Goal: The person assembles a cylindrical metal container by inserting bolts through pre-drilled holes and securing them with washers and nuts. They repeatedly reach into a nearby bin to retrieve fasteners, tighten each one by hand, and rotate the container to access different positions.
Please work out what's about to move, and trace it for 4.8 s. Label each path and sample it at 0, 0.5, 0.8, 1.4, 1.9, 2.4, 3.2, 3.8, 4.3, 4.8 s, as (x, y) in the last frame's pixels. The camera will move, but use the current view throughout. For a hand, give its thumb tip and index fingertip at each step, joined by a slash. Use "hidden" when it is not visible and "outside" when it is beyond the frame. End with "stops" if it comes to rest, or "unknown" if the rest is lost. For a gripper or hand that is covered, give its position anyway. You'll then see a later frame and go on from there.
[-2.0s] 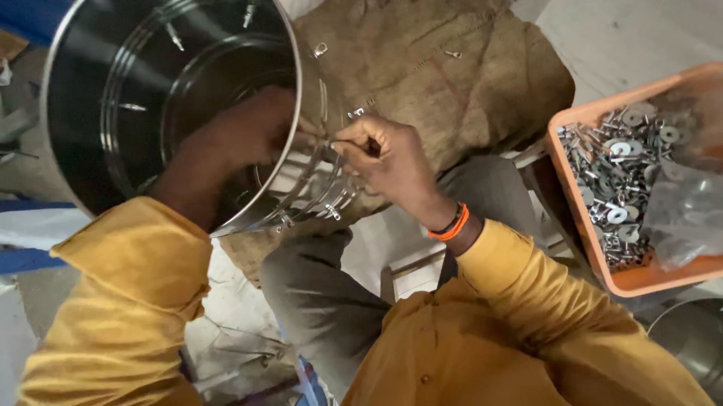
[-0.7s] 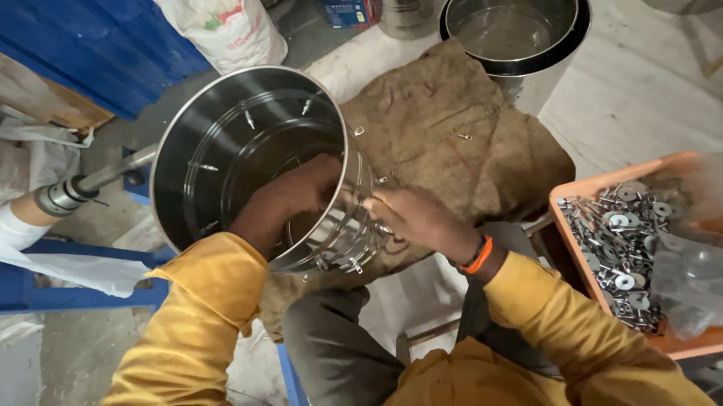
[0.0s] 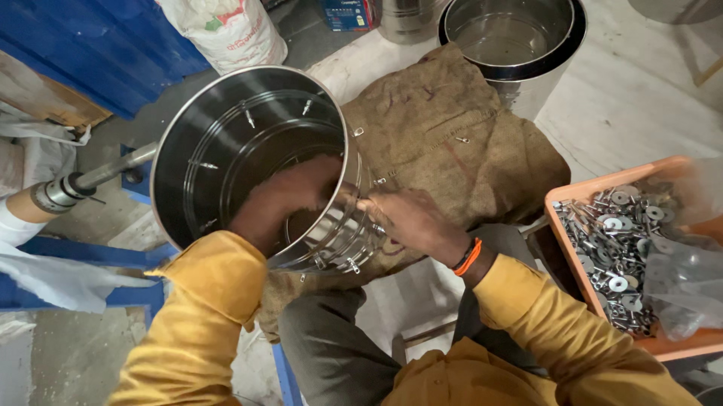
large stainless steel cylindrical container: (265, 171) (263, 171) (263, 170) (264, 171) (261, 171) (259, 172) (249, 173) (244, 183) (253, 175) (258, 162)
left hand: (348, 205)/(354, 193) (346, 193)/(335, 176) (345, 198)/(341, 182) (350, 198)/(347, 188) (355, 215)/(361, 195) (342, 204)/(341, 188) (343, 207)/(342, 192) (337, 207)/(343, 188) (352, 201)/(352, 177) (342, 204)/(348, 187)
right hand: (365, 211)/(378, 215) (364, 207)/(371, 202) (364, 209)/(368, 202) (367, 212)/(362, 195) (363, 211)/(361, 198) (363, 193)/(369, 220) (361, 203)/(365, 216) (361, 219)/(370, 199) (358, 199)/(363, 220) (362, 193)/(365, 214)

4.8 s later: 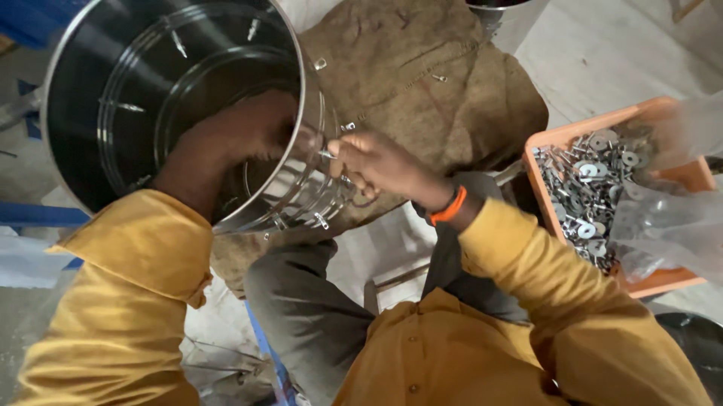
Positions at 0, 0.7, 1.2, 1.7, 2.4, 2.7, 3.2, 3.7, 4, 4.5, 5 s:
large stainless steel cylindrical container: (199, 113) (195, 108) (194, 118) (189, 124) (194, 129) (195, 122) (185, 130) (200, 125) (191, 120) (194, 127) (188, 129)
left hand: (307, 161)/(314, 140) (306, 159)/(306, 144) (299, 152)/(312, 137) (310, 162)/(313, 144) (318, 153)/(315, 119) (292, 87)/(293, 80) (246, 176)/(232, 196) (289, 147)/(298, 129) (311, 158)/(313, 137) (307, 164)/(316, 136) (313, 157)/(315, 128)
right hand: (329, 148)/(335, 172) (327, 159)/(333, 170) (351, 162)/(352, 155) (328, 153)/(339, 180) (336, 151)/(341, 167) (339, 148)/(339, 172) (360, 133)/(365, 119) (339, 159)/(350, 166) (332, 155)/(344, 179) (341, 178)/(344, 153) (330, 151)/(340, 175)

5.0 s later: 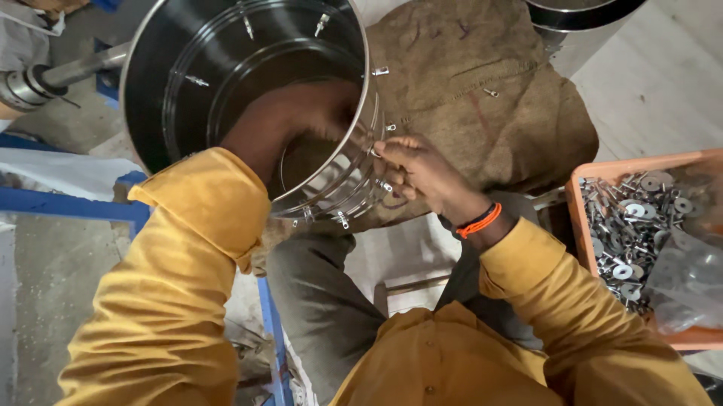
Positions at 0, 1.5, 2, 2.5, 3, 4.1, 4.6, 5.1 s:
left hand: (359, 150)/(364, 123) (359, 129)/(372, 99) (357, 132)/(364, 115) (317, 44)/(302, 65) (278, 158)/(261, 176) (362, 141)/(365, 122) (360, 141)/(370, 113) (353, 143)/(366, 117)
right hand: (378, 146)/(383, 170) (383, 126)/(379, 150) (376, 125)/(384, 150) (397, 116)/(388, 133) (398, 129)/(404, 106) (374, 132)/(385, 155) (379, 133)/(385, 156) (388, 151)/(390, 134)

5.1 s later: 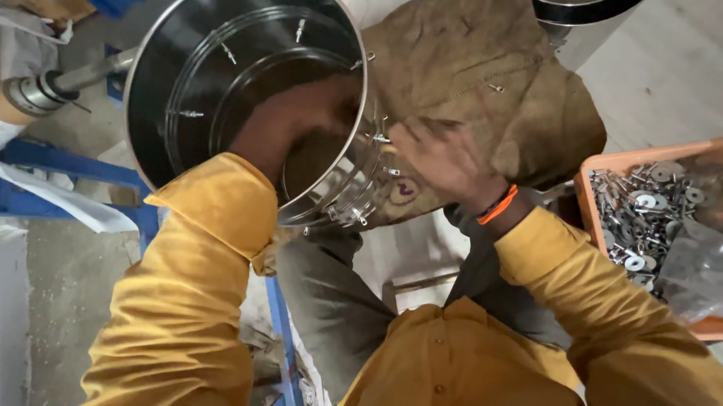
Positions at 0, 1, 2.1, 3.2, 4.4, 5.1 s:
large stainless steel cylindrical container: (255, 112) (270, 111) (272, 101) (259, 113) (264, 108) (286, 105)
left hand: (359, 143)/(371, 116) (389, 133)/(354, 138) (360, 150)/(370, 136) (354, 86)/(345, 79) (356, 144)/(359, 117) (381, 129)/(350, 128)
right hand: (395, 150)/(397, 133) (423, 137)/(421, 146) (381, 141)/(378, 151) (393, 142)/(387, 159) (381, 153)/(402, 164) (395, 88)/(385, 59)

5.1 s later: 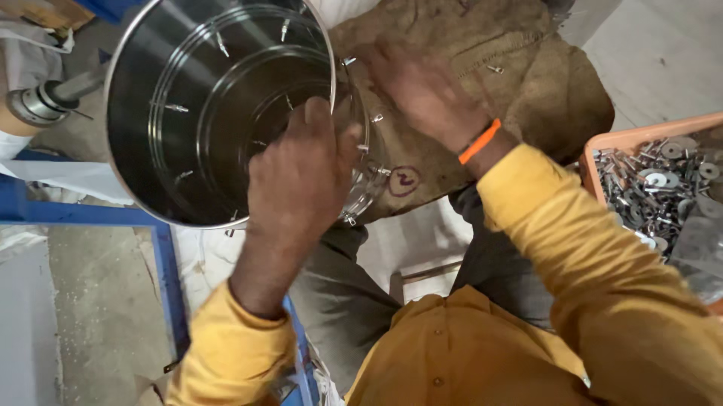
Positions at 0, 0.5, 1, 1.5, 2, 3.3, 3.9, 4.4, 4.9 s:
large stainless steel cylindrical container: (237, 112) (233, 120) (237, 138) (234, 134) (143, 145) (176, 157) (189, 150) (239, 118) (240, 111)
left hand: (353, 128)/(323, 128) (317, 159)/(289, 173) (338, 139)/(309, 151) (338, 133)/(309, 148) (340, 265)/(346, 259) (203, 257)/(165, 253) (306, 113)/(292, 109) (327, 85)/(339, 82) (353, 140)/(368, 126)
right hand: (373, 82)/(361, 53) (373, 94)/(366, 78) (390, 196)/(394, 183) (389, 176)/(389, 187) (236, 271)/(204, 197) (419, 130)/(407, 129) (398, 159)/(396, 139) (383, 161)/(384, 136) (384, 135)/(379, 153)

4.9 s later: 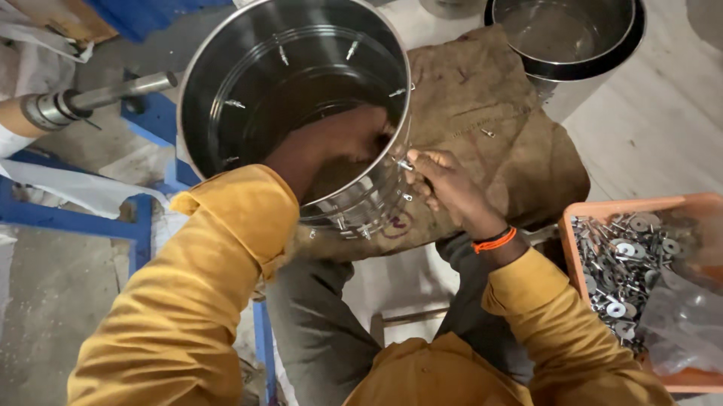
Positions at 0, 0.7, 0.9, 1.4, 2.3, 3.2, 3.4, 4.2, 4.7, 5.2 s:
large stainless steel cylindrical container: (296, 114) (297, 119) (298, 116) (295, 116) (289, 113) (286, 119) (287, 120) (281, 123) (301, 139) (309, 122)
left hand: (375, 158)/(389, 148) (381, 151)/(394, 137) (381, 152)/(391, 137) (379, 145)/(389, 132) (368, 156)/(341, 161) (381, 150)/(392, 137) (374, 154)/(390, 133) (377, 132)/(384, 115) (325, 207)/(286, 215) (370, 121)/(375, 120)
right hand: (410, 153)/(403, 168) (410, 157)/(413, 177) (409, 155)/(405, 175) (403, 162)/(416, 160) (428, 100)/(438, 94) (403, 148)/(405, 172) (413, 169)/(419, 148) (409, 145)/(407, 161) (417, 216)/(418, 201) (422, 169)/(426, 150)

